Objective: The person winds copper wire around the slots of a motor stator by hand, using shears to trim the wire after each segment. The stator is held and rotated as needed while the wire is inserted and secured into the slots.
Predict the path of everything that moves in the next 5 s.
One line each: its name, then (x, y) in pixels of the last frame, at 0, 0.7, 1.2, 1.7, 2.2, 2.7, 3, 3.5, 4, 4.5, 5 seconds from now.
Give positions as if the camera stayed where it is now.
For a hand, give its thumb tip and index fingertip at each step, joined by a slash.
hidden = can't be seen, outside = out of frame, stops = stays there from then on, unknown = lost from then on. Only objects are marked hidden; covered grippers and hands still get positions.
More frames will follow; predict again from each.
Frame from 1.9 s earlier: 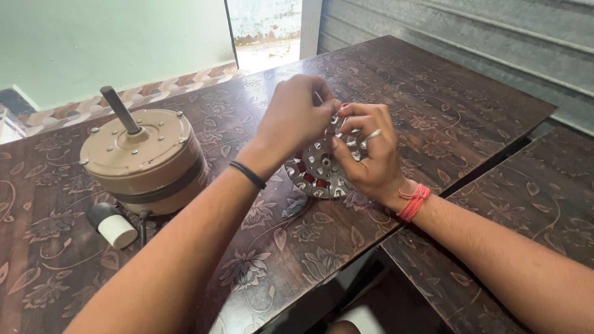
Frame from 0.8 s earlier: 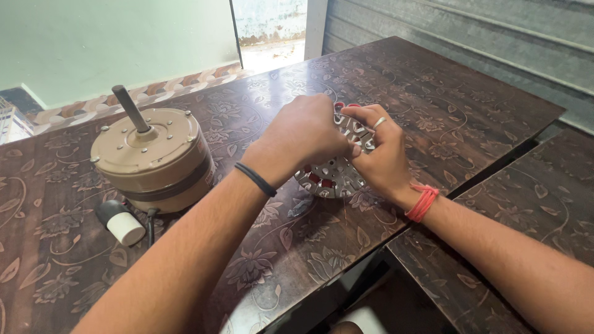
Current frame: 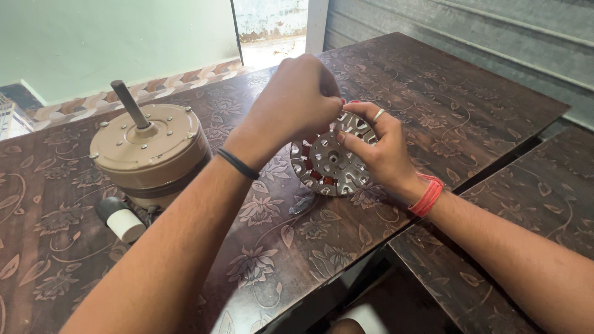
thin copper wire: (336, 125) (323, 200) (312, 228) (310, 242) (298, 244) (328, 252) (325, 247) stops
left hand: (333, 101)/(336, 103) (320, 122)/(301, 125) (315, 143)/(303, 147) (314, 168)/(307, 172) (312, 179)/(319, 187) (314, 172)/(307, 173) (334, 127)/(332, 109) (336, 133)/(339, 122) (335, 130)/(337, 123) (338, 130)/(339, 121) (332, 130)/(332, 119)
right hand: (341, 138)/(342, 112) (341, 137)/(334, 122) (340, 139)/(335, 127) (339, 142)/(338, 130) (334, 145)/(337, 127) (336, 144)/(338, 125) (342, 129)/(337, 124) (342, 135)/(339, 133) (348, 132)/(341, 130) (351, 129)/(347, 130) (344, 129)/(341, 123)

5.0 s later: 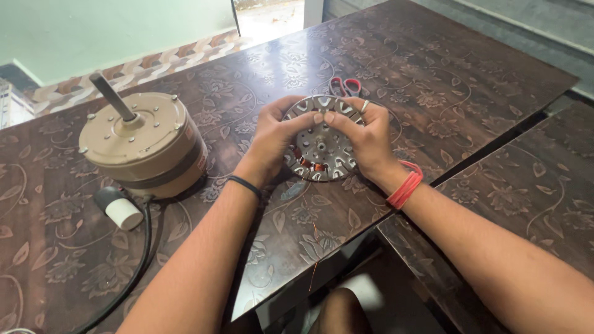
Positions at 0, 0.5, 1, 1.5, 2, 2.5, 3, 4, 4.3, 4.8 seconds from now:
round metal motor stator: (321, 141) (322, 147) (323, 141) (320, 142) (323, 142) (322, 139) (322, 141) (305, 141) (319, 141) (307, 121)
thin copper wire: (315, 230) (315, 230) (315, 230) (315, 230) (315, 230) (315, 230) (315, 230) (298, 196) (295, 170) hidden
right hand: (330, 117)/(327, 110) (329, 124)/(325, 118) (334, 120)/(329, 113) (328, 118)/(326, 113) (328, 118)/(326, 116) (337, 114)/(331, 111) (332, 115)/(330, 112) (295, 153)/(301, 140) (278, 228)/(278, 221) (319, 200)/(290, 188)

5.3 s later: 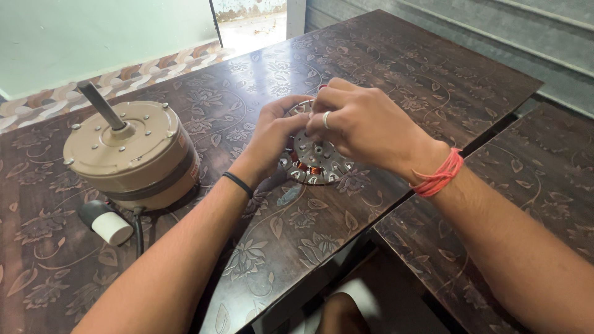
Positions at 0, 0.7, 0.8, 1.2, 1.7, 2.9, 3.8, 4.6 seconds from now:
thin copper wire: hidden hidden hidden (320, 143) (336, 123) (333, 99) (341, 93) (333, 146)
left hand: (310, 116)/(318, 104) (318, 116)/(320, 103) (317, 116)/(320, 102) (316, 117)/(322, 104) (321, 121)/(322, 104) (326, 126)/(328, 102) (327, 122)/(329, 99) (315, 119)/(321, 111)

